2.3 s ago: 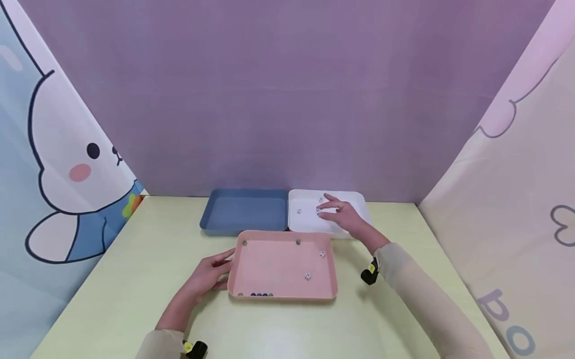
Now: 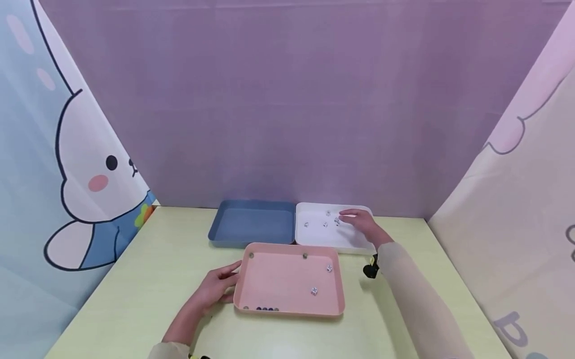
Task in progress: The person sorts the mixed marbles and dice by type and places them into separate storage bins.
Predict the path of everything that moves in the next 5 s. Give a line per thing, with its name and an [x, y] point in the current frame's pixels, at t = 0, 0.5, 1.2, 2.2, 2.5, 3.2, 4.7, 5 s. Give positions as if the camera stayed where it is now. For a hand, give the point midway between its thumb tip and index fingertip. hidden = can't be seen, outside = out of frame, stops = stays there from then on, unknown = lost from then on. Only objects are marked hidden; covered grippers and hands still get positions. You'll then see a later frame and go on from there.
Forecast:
white die: [314, 291] [314, 291] [314, 291] hidden hidden [303, 283] [339, 231] [341, 224]
right hand: [339, 216] [324, 228] [310, 274] [311, 286] [311, 287] [301, 285] [338, 233] [341, 226]

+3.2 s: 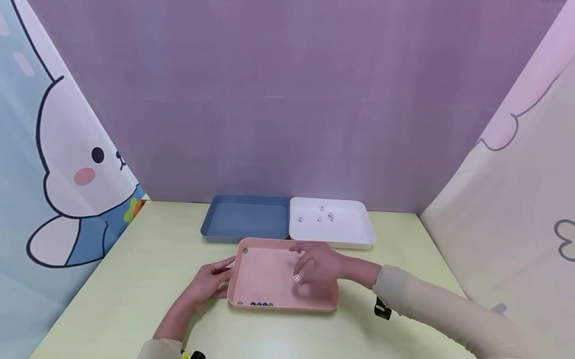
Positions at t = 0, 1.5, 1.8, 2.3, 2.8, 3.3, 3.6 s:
white die: [297, 278] [333, 227] [335, 219] [339, 212] [342, 214] stops
right hand: [296, 280] [333, 229] [335, 221] [338, 213] stops

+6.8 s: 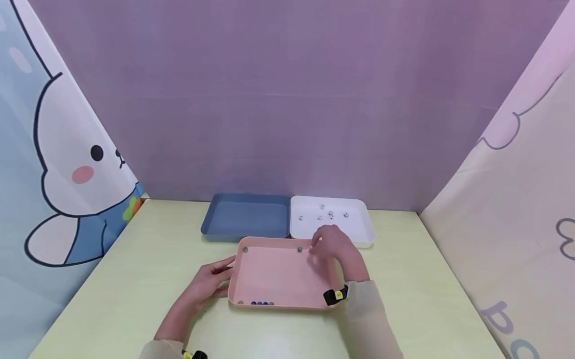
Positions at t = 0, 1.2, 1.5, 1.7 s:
white die: [311, 248] [335, 213] [341, 210] [341, 208]
right hand: [310, 249] [334, 215] [340, 212] [340, 210]

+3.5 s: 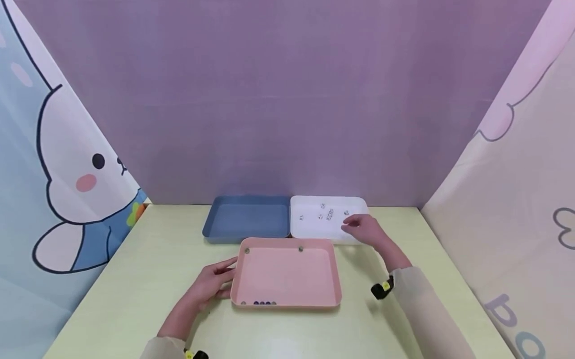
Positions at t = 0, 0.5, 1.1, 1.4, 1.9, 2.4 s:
left hand: [236, 265] [236, 265] [236, 265] [237, 265] [237, 265] [263, 244]
right hand: [342, 225] [338, 255] [334, 266] stops

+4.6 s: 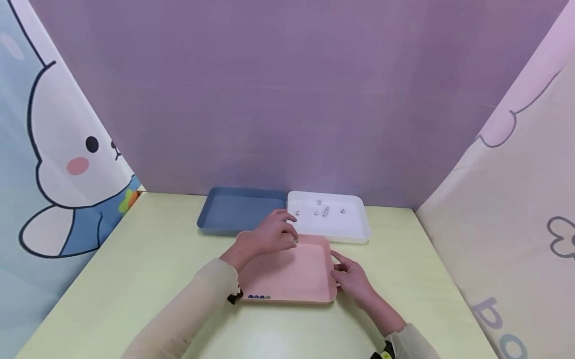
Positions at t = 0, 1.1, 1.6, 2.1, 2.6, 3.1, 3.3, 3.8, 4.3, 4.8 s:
greenish glass marble: [296, 240] [279, 209] [279, 210] [281, 215] stops
left hand: [294, 243] [278, 206] [278, 209] [280, 214] [280, 214] [277, 212] [273, 213] [250, 233] [241, 235] [237, 236]

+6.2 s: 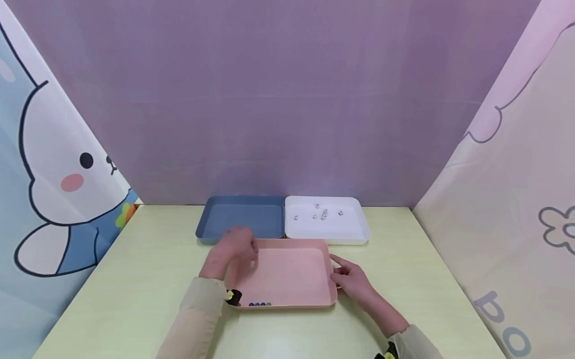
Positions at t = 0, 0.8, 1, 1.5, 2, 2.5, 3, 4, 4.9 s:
greenish glass marble: hidden [274, 229] [278, 221] [280, 213] [280, 216] [280, 216] hidden hidden [281, 217]
left hand: [247, 254] [274, 232] [278, 222] [280, 212] [280, 215] [281, 217] [279, 213] [285, 222] [268, 280]

